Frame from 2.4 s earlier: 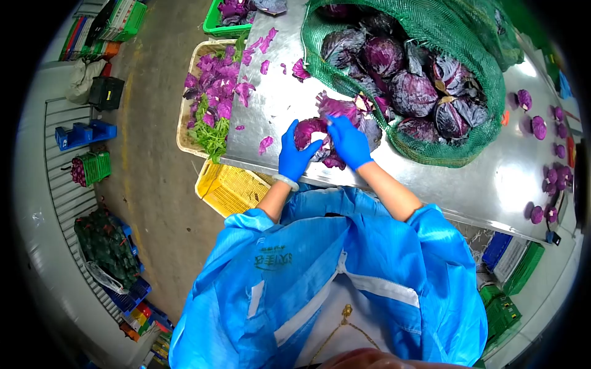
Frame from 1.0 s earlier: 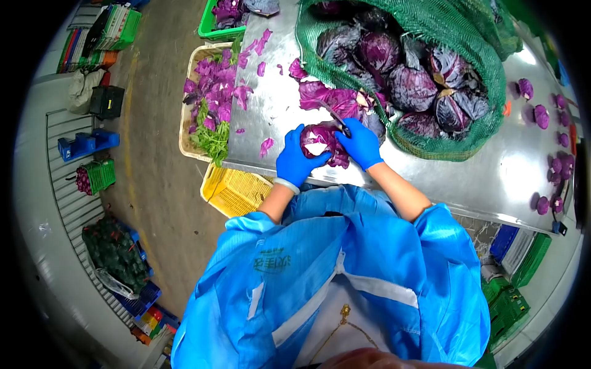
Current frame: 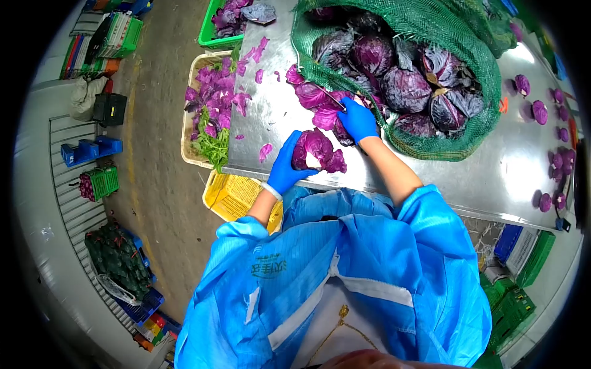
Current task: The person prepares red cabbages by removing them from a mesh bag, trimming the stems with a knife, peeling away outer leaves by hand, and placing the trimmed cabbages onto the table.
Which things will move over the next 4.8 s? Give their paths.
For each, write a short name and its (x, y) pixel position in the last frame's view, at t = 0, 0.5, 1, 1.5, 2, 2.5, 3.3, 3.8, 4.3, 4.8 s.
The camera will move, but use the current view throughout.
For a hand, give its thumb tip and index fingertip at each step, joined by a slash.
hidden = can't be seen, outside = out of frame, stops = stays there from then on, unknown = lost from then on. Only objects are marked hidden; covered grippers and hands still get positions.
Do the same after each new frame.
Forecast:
red cabbage: (312, 151) (313, 146) (312, 138) (316, 131) (325, 133) (317, 147) (319, 143) (317, 148) (305, 151) (302, 137)
curved knife: (331, 98) (317, 125) (328, 125) hidden hidden hidden hidden hidden (322, 125) (321, 125)
pile of purple cabbage leaves: (331, 107) (334, 109) (334, 109) (334, 109) (330, 105) (327, 109) (339, 120) (349, 113) stops
left hand: (317, 170)/(300, 132) (299, 148)/(296, 134) (324, 157)/(292, 125) (332, 144)/(298, 118) (337, 151)/(301, 117) (321, 171)/(304, 127) (328, 151)/(299, 125) (325, 160)/(303, 126) (306, 152)/(295, 132) (305, 140)/(283, 121)
right hand: (339, 111)/(342, 98) (315, 155)/(324, 130) (326, 141)/(335, 135) (334, 137)/(323, 116) (336, 104)/(338, 97) (326, 131)/(327, 104) (340, 117)/(343, 108) (327, 124)/(331, 116) (336, 129)/(339, 119) (319, 145)/(329, 122)

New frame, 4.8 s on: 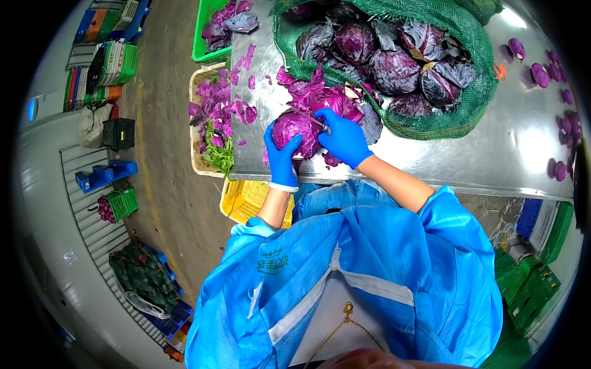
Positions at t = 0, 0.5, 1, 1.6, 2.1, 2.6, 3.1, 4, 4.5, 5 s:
red cabbage: (296, 135) (298, 133) (302, 135) (301, 134) (314, 139) (312, 130) (317, 135) (294, 123) (321, 126) (317, 124)
curved knife: (312, 120) (315, 104) (312, 114) (333, 115) (343, 104) (324, 131) (306, 158) (370, 101) (341, 114) (322, 121)
left hand: (298, 137)/(277, 122) (312, 140)/(273, 120) (312, 141)/(278, 123) (294, 142)/(279, 125) (302, 154)/(292, 120) (286, 125)/(300, 116) (298, 126)/(317, 124) (289, 129)/(294, 112) (330, 156)/(296, 108) (335, 142)/(301, 112)
right hand: (313, 139)/(320, 115) (322, 133)/(325, 118) (320, 143)/(325, 123) (333, 127)/(336, 112) (332, 123)/(341, 104) (314, 147)/(307, 117) (332, 151)/(323, 142) (359, 127)/(362, 110) (338, 123)/(344, 136) (342, 136)/(331, 116)

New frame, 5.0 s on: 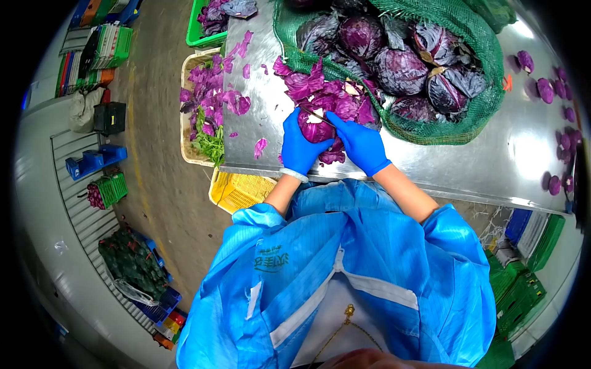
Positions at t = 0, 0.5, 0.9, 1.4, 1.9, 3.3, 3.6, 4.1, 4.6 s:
red cabbage: (316, 125) (312, 133) (309, 122) (293, 124) (285, 118) (525, 169) hidden hidden hidden
red cabbage: (401, 71) (401, 71) (401, 71) (401, 71) (401, 71) (401, 71) (405, 70) (359, 84) (303, 106)
curved knife: (319, 118) (327, 93) (310, 99) (353, 86) (356, 103) (505, 179) (499, 110) (413, 88) (349, 83)
pile of purple cabbage leaves: (334, 100) (334, 100) (334, 100) (334, 100) (332, 112) (217, 79) (206, 94) stops
left hand: (332, 141)/(298, 107) (324, 151)/(295, 116) (316, 137)/(274, 103) (295, 156)/(259, 105) (253, 128)/(275, 101) (243, 89)/(235, 70) (401, 77)/(402, 52) (359, 110)/(335, 69) (304, 126)/(262, 88)
right hand: (339, 136)/(330, 114) (328, 112)/(338, 106) (315, 126)/(323, 101) (348, 110)/(359, 90) (347, 126)/(354, 104) (520, 174)/(516, 164) (476, 108)/(474, 98) (406, 113)/(409, 93) (345, 115)/(339, 100)

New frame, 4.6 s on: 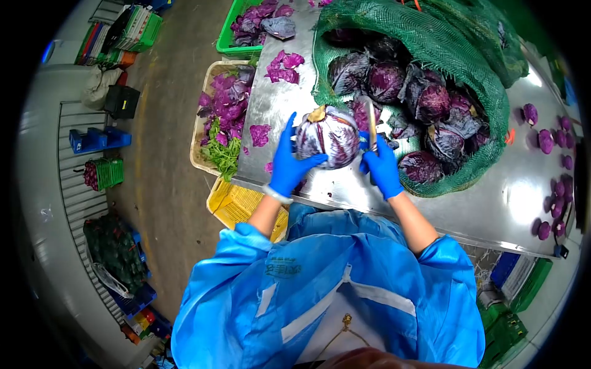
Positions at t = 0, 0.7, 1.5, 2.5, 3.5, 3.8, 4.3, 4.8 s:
red cabbage: (327, 138) (309, 151) (311, 149) (296, 160) (329, 163) (311, 165) (332, 166) (315, 169)
curved knife: (372, 125) (335, 161) (334, 158) (356, 170) (344, 133) (353, 112) (347, 120) (335, 128)
pile of purple cabbage leaves: hidden hidden hidden hidden hidden (342, 133) (339, 136) (331, 127)
left hand: (328, 158)/(295, 114) (321, 159)/(295, 126) (322, 156)/(302, 122) (301, 173)/(275, 143) (333, 173)/(314, 143) (307, 171)/(287, 148) (336, 172)/(313, 146) (317, 179)/(289, 146)
right hand: (364, 153)/(360, 138) (336, 171)/(336, 160) (338, 165)/(339, 163) (355, 176)/(358, 170) (341, 141)/(347, 131) (356, 123)/(358, 109) (352, 131)/(354, 125) (342, 142)/(345, 132)

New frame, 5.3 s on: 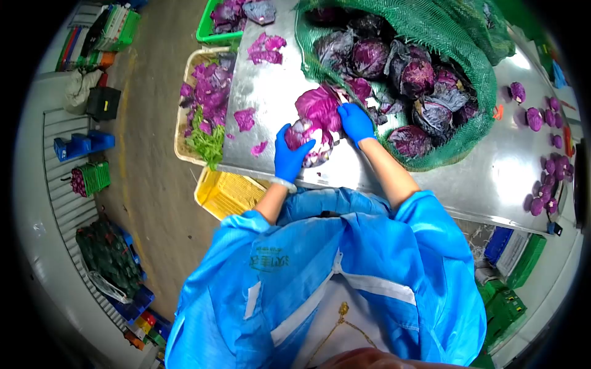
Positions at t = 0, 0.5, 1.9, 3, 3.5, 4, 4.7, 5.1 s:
red cabbage: (308, 142) (300, 144) (308, 144) (300, 153) (303, 154) (306, 162) (307, 154) (314, 133)
curved knife: (336, 97) (331, 109) (328, 117) (330, 90) (318, 131) (317, 123) (315, 111) (320, 115)
left hand: (312, 142)/(289, 125) (292, 151)/(270, 139) (310, 151)/(285, 126) (301, 166)/(280, 135) (270, 144)/(266, 126) (295, 146)/(291, 143) (309, 174)/(296, 130) (329, 147)/(298, 113)
right hand: (337, 109)/(339, 105) (327, 120)/(330, 101) (335, 129)/(339, 119) (336, 107)/(341, 88) (311, 161)/(320, 132) (316, 178)/(315, 145) (316, 140)/(315, 124) (331, 131)/(329, 115)

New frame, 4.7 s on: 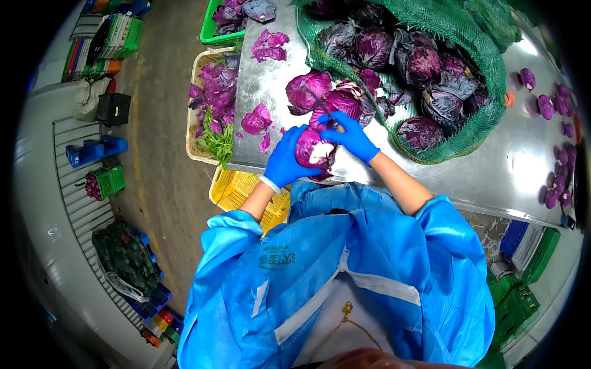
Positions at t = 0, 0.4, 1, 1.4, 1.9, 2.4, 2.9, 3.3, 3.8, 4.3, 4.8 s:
red cabbage: (315, 149) (321, 127) (320, 129) (315, 145) (320, 147) (305, 148) (295, 148) (294, 149) (293, 146) (294, 146) (301, 135)
curved knife: (320, 105) (326, 109) (337, 102) (334, 103) (332, 105) (311, 114) (308, 116) (315, 112) (314, 111) stops
pile of purple cabbage leaves: (327, 98) (327, 98) (327, 98) (327, 98) (327, 98) (327, 98) (327, 98) (327, 98) (327, 98) (329, 114) (333, 102)
left hand: (318, 169)/(303, 125) (337, 141)/(303, 109) (332, 150)/(298, 115) (322, 166)/(303, 124) (321, 169)/(315, 123) (315, 166)/(286, 133) (297, 153)/(279, 127) (293, 156)/(277, 130) (274, 139)/(290, 129) (272, 148)/(295, 137) (313, 151)/(286, 117)
right hand: (322, 135)/(321, 118) (338, 125)/(335, 109) (341, 116)/(345, 105) (326, 142)/(324, 114) (336, 119)/(333, 103) (311, 128)/(316, 105) (314, 138)/(316, 135) (321, 131)/(324, 127) (307, 170)/(290, 143) (353, 113)/(357, 87) (314, 128)/(315, 111)

